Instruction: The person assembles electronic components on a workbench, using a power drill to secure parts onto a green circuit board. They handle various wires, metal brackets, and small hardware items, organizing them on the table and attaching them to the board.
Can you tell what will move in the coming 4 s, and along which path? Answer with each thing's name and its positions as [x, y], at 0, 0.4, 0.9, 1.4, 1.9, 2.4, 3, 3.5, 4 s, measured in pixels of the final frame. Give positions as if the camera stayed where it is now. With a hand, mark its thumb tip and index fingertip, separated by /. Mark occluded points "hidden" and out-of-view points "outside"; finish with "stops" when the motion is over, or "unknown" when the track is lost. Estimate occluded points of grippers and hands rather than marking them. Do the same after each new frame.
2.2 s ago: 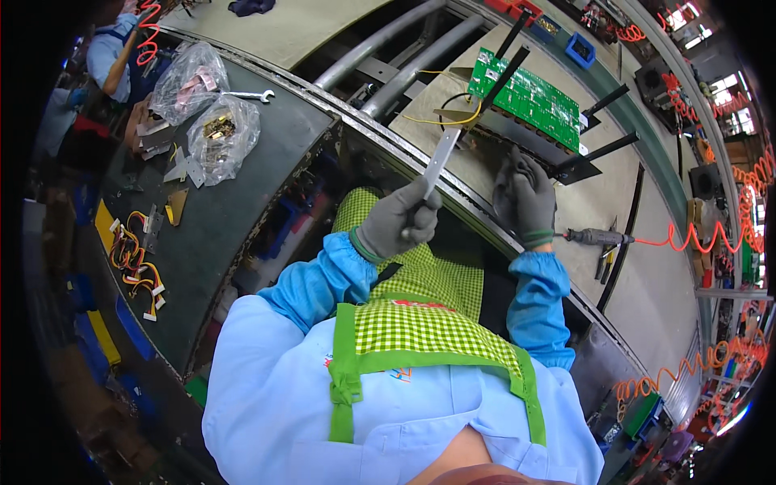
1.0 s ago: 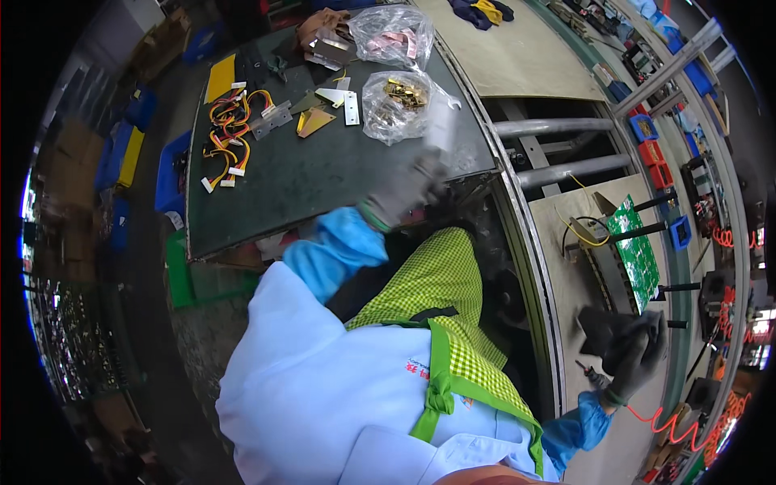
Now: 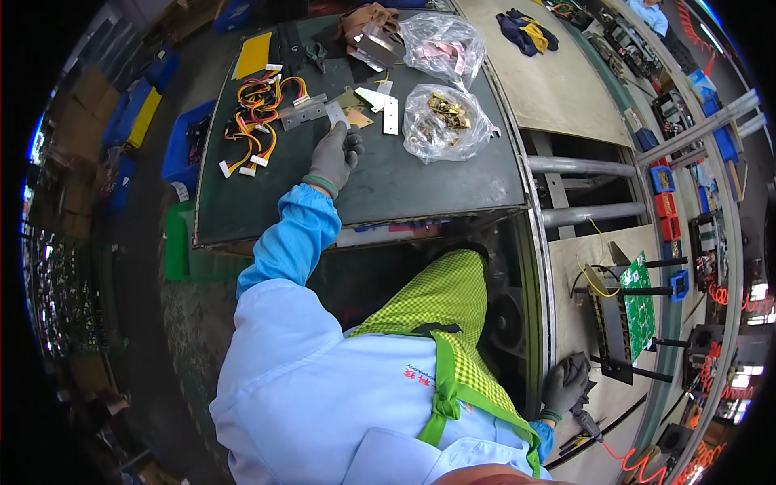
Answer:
flat silver metal strip: [337, 116] [348, 119] [355, 77] hidden hidden hidden hidden hidden hidden
dark grey cloth: [574, 377] [573, 380] [573, 378] [574, 377] [576, 377] [599, 386] outside hidden hidden
grey perforated metal bracket: [303, 112] [303, 112] [303, 112] [303, 112] [303, 112] hidden hidden [313, 104] [319, 113]
triangular metal plate: [372, 98] [372, 98] [372, 98] [349, 99] stops
left hand: [341, 124]/[353, 130] [351, 127]/[364, 134] [371, 95]/[362, 79] [367, 93]/[354, 68] [400, 115]/[401, 99] [424, 86]/[431, 65] [568, 317]/[581, 310] [310, 108]/[305, 85] [314, 123]/[317, 96]
right hand: [561, 370]/[586, 364] [562, 369]/[586, 366] [561, 370]/[585, 368] [561, 371]/[585, 370] [561, 369]/[585, 368] [585, 381]/[605, 378] outside [611, 465]/[621, 471] [650, 382]/[665, 376]

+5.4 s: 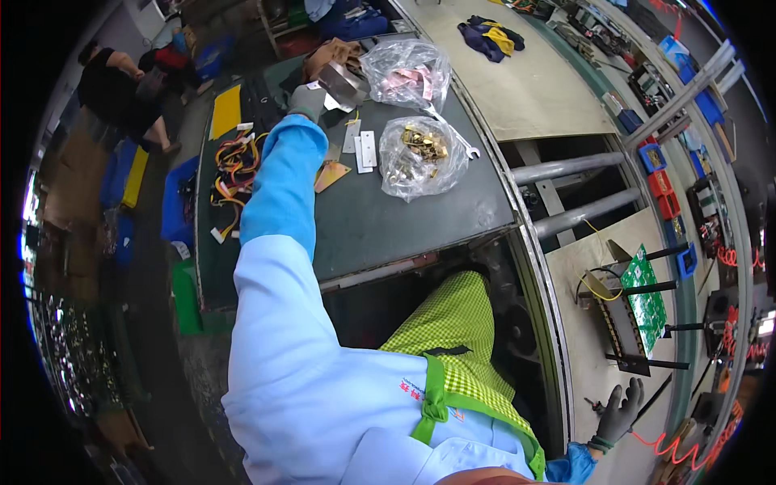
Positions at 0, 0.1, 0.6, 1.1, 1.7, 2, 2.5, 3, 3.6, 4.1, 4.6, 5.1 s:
green circuit board assembly with heat sink: [634, 306] [634, 306] [634, 306] [634, 306] [634, 306] [633, 316] [614, 350] [619, 338] [619, 338] [624, 325] [632, 338] [633, 338]
pneumatic screwdriver with orange hose: [604, 411] [604, 411] [604, 411] [604, 411] [604, 411] [604, 411] [604, 411] [604, 411] [621, 417] [649, 429] stops
black plate with blue connector and yellow wire: [633, 365] [633, 365] [633, 365] [633, 365] [633, 365] [627, 379] [621, 405] [632, 395] [636, 379] [641, 369] stops
left hand: [319, 92]/[318, 92] [324, 91]/[318, 88] [345, 76]/[342, 67] [596, 289]/[616, 249] [608, 299]/[617, 258] [622, 283]/[617, 267] [643, 304]/[625, 288] [645, 330]/[658, 302] [617, 393]/[629, 391] [615, 390]/[635, 386] [612, 345]/[634, 326] [611, 311]/[624, 269]
right hand: [621, 391]/[635, 380] [621, 394]/[635, 383] [622, 405]/[637, 399] [609, 418]/[624, 417] [669, 361]/[669, 351] [672, 366]/[662, 360] [658, 368]/[650, 365] [611, 433]/[620, 429] [641, 424]/[638, 418] [675, 418]/[670, 416] [637, 412]/[652, 417] [634, 409]/[644, 411]

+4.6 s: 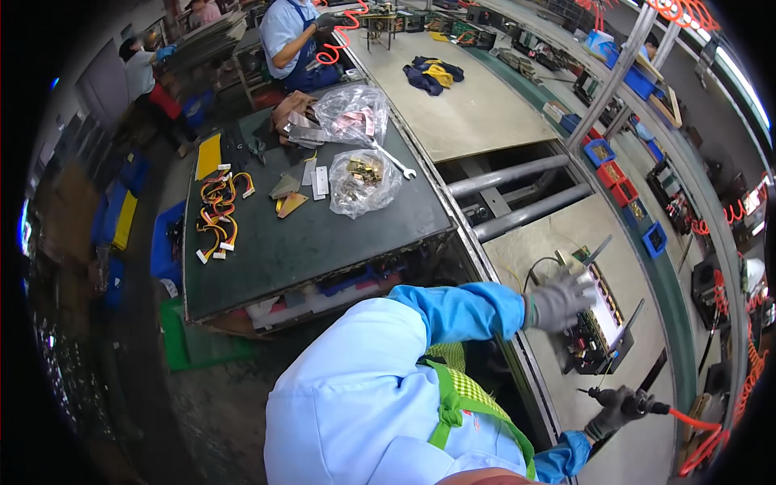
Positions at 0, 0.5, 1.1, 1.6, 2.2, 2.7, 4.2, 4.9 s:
pneumatic screwdriver with orange hose: [630, 403] [631, 403] [686, 292] [669, 264] [665, 264] [665, 256] [673, 294] [669, 289]
left hand: [573, 325]/[592, 301] [567, 294]/[570, 251] [573, 288]/[586, 259] [581, 288]/[593, 272] [581, 291]/[590, 275] [585, 289]/[590, 277] [585, 253]/[590, 248] [574, 311]/[587, 295]
right hand: [626, 390]/[645, 392] [621, 388]/[634, 387] [656, 274]/[669, 265] [642, 254]/[653, 247] [640, 252]/[649, 247] [642, 245]/[647, 249] [651, 282]/[668, 271] [638, 277]/[652, 264]

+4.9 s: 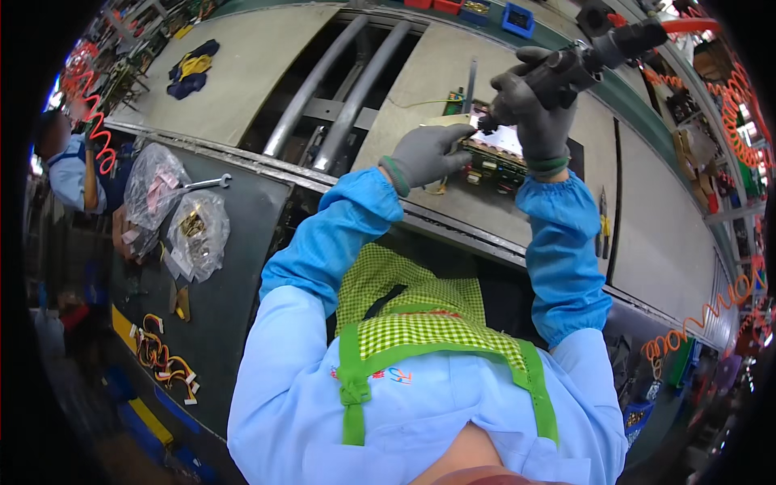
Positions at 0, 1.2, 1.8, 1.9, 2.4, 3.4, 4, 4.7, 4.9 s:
pneumatic screwdriver with orange hose: [567, 73] [546, 51] [577, 103] [566, 117] [575, 154] [561, 182] [561, 190] [630, 126] [610, 73]
small brass plate: [451, 122] hidden hidden hidden [436, 149] [194, 226] hidden hidden hidden
left hand: [470, 160]/[472, 131] [472, 148]/[468, 136] [456, 124]/[459, 132] [442, 123]/[448, 132] [442, 162]/[420, 145] [189, 252]/[183, 240] [179, 223]/[175, 212] [459, 124]/[462, 98] [482, 123]/[460, 99]
right hand: [510, 82]/[520, 53] [496, 60]/[508, 45] [542, 113]/[546, 90] [533, 123]/[536, 104] [542, 156]/[550, 131] [531, 181]/[546, 160] [529, 190]/[546, 164] [570, 121]/[589, 89] [554, 69]/[571, 47]

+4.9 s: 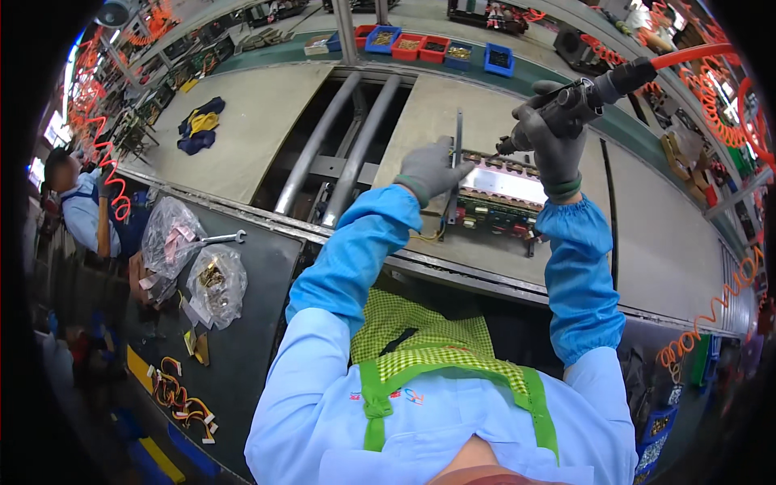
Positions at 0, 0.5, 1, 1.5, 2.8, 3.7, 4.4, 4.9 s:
pneumatic screwdriver with orange hose: [576, 104] [586, 129] [607, 172] [600, 186] [640, 158] [621, 129] [651, 172] [643, 177]
long black support bar: [457, 158] [444, 165] [153, 314] [135, 350] hidden hidden hidden hidden
left hand: [471, 170]/[450, 150] [446, 185]/[435, 159] [174, 314]/[174, 310] [143, 326]/[134, 339] [554, 216]/[553, 186] [548, 196]/[549, 185] [557, 162]/[560, 161] [549, 222]/[558, 211]
right hand: [525, 112]/[538, 88] [549, 129]/[555, 105] [566, 168]/[573, 136] [559, 182]/[568, 156] [602, 154]/[613, 136] [589, 130]/[597, 121] [622, 167]/[631, 148] [611, 173]/[620, 151]

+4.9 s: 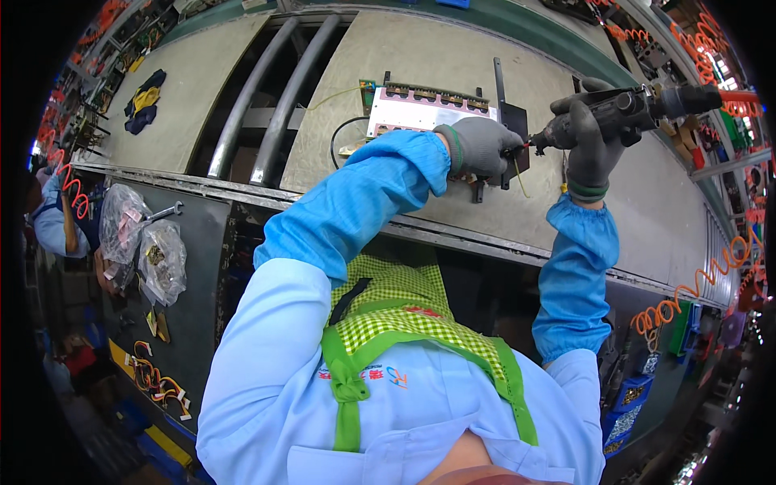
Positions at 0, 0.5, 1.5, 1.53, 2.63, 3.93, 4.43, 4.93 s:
pneumatic screwdriver with orange hose: [621, 115] [601, 79] [557, 196] [556, 196] [537, 191] [346, 135] [564, 201] [532, 198]
black plate with blue connector and yellow wire: [515, 136] [515, 136] [512, 154] [511, 154] [467, 83] [125, 242] [272, 175] [339, 155]
left hand: [501, 164]/[514, 151] [497, 155]/[511, 148] [512, 151]/[515, 146] [512, 149]/[514, 145] [489, 105]/[495, 113] [136, 236]/[147, 236] [286, 175]/[299, 177] [354, 155]/[359, 158]
right hand: [575, 104]/[589, 79] [557, 79]/[568, 64] [539, 204]/[537, 184] [535, 205]/[534, 185] [497, 218]/[495, 175] [336, 160]/[334, 135] [555, 184]/[570, 172] [532, 183]/[559, 174]

